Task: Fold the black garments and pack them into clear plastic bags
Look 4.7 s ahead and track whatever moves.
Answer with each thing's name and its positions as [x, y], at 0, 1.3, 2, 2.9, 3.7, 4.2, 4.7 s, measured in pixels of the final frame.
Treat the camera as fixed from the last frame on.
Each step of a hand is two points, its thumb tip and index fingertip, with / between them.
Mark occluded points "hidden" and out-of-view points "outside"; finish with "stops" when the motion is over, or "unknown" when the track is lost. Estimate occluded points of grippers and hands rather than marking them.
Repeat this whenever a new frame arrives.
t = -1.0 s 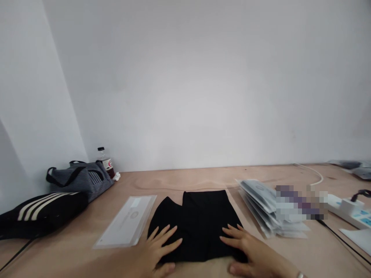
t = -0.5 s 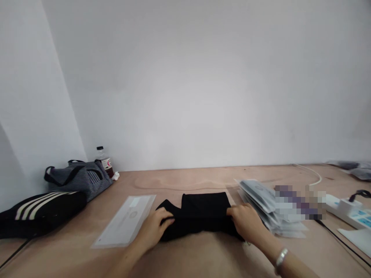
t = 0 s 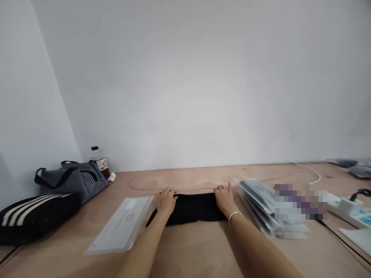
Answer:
black shorts: [194, 208] [195, 226] [198, 226] [204, 223] stops
left hand: [176, 196]/[177, 193] [190, 234]/[187, 214] [163, 221]/[161, 211] [170, 215]/[171, 209] [216, 241]/[208, 216] [192, 255]/[176, 217] [193, 263]/[176, 218]
right hand: [218, 193]/[214, 193] [203, 238]/[203, 217] unknown

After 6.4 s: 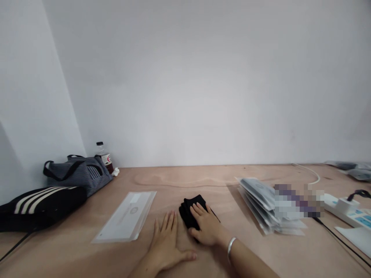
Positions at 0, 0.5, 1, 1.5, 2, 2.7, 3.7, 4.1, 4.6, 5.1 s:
black shorts: [196, 213] [199, 213] [200, 213] [200, 212] [200, 212] [202, 218] [201, 215] [210, 215] [211, 215] [215, 210]
frosted plastic zip bag with logo: [126, 217] [126, 217] [126, 217] [126, 217] [126, 217] [126, 217] [126, 217] [127, 217] [154, 222] [181, 219]
left hand: [195, 256]/[177, 215] [194, 257]/[177, 215] [197, 249]/[184, 201] [199, 232]/[199, 209] [201, 237]/[200, 212] [191, 209]/[192, 197] [175, 206]/[176, 200] [146, 207]/[137, 209] [171, 211]/[170, 216] [195, 212]/[197, 216]
right hand: [190, 231]/[190, 207] [209, 231]/[201, 209] [208, 228]/[201, 211] [208, 231]/[201, 211] [217, 225]/[203, 212] [211, 205]/[209, 200] [204, 223]/[204, 206] [209, 212]/[218, 212] [208, 243]/[201, 209] [210, 212]/[207, 202]

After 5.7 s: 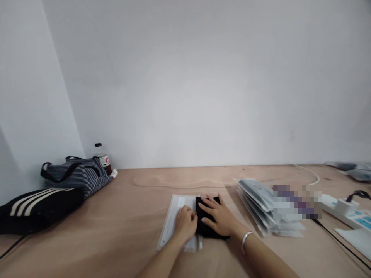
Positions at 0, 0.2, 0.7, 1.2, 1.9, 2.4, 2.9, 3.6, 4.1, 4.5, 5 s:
black shorts: [211, 216] [210, 217] [209, 220] [203, 236] [199, 226] [199, 221] [199, 216] [197, 212] stops
frosted plastic zip bag with logo: [180, 222] [181, 221] [181, 218] [192, 208] [194, 209] stops
left hand: [193, 215]/[196, 219] [194, 215]/[196, 218] [195, 208]/[199, 210] [198, 216]/[201, 217] [200, 235]/[203, 217] [195, 227]/[202, 217] [193, 225]/[202, 218] [191, 218]/[197, 212] [185, 231]/[190, 211] [171, 224]/[179, 223] [174, 222]/[174, 230]
right hand: [203, 221]/[198, 204] [200, 223]/[196, 207] [195, 224]/[194, 208] [208, 215]/[210, 217] [202, 243]/[198, 217] [209, 231]/[201, 218] [212, 225]/[208, 216] [207, 220]/[203, 213] [209, 224]/[203, 211] [176, 229]/[177, 223] [195, 224]/[196, 229]

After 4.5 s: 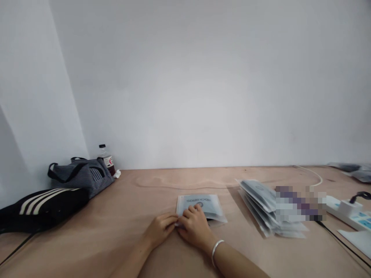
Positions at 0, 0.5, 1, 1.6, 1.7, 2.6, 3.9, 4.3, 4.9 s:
black shorts: [199, 208] [198, 209] [199, 211] [199, 211] [199, 211] [239, 174] hidden hidden hidden
frosted plastic zip bag with logo: [200, 208] [199, 209] [199, 210] [199, 210] [199, 210] [240, 174] [260, 190] stops
left hand: [174, 223]/[181, 223] [176, 221]/[177, 229] [174, 221]/[184, 210] [197, 217]/[197, 204] [197, 217]/[198, 204] [175, 197]/[182, 198] [192, 220]/[189, 208] [193, 221]/[190, 209] unknown
right hand: [179, 229]/[179, 222] [197, 224]/[198, 229] [223, 225]/[223, 221] [202, 223]/[199, 204] [201, 223]/[199, 204] [242, 188]/[230, 172] [202, 222]/[201, 210] [203, 223]/[201, 211] [252, 186]/[248, 183]

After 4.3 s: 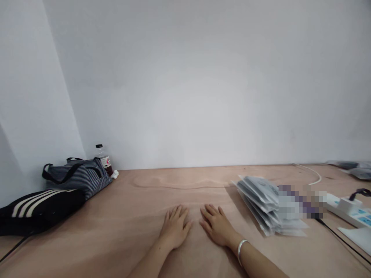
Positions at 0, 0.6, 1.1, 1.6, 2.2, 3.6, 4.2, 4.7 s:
black shorts: hidden hidden hidden [188, 216] [171, 227] stops
frosted plastic zip bag with logo: [260, 188] [258, 188] [258, 181] [188, 218] [172, 228] stops
right hand: [202, 223]/[200, 211] [251, 185]/[247, 182] [253, 179]/[247, 172] [209, 221]/[191, 213] [218, 215]/[209, 205] [191, 196]/[193, 199] [192, 207]/[192, 207] [192, 242]/[188, 241]

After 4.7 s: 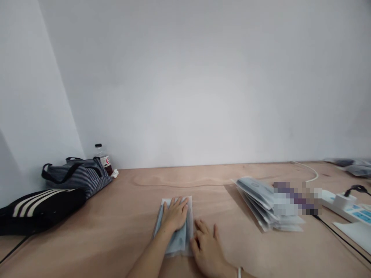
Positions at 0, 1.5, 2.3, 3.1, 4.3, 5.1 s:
black shorts: [173, 227] [207, 209] [206, 202] [207, 200] [196, 201] [193, 201]
frosted plastic zip bag with logo: [174, 226] [175, 227] [141, 222] [122, 224] stops
left hand: [186, 206]/[188, 199] [187, 209]/[186, 201] [167, 214]/[166, 204] [217, 214]/[213, 195] [179, 212]/[183, 198] [169, 195]/[165, 187]
right hand: [193, 239]/[188, 238] [213, 201]/[215, 202] [203, 206]/[204, 196] [222, 203]/[216, 194] [221, 209]/[211, 200] [206, 207]/[204, 200]

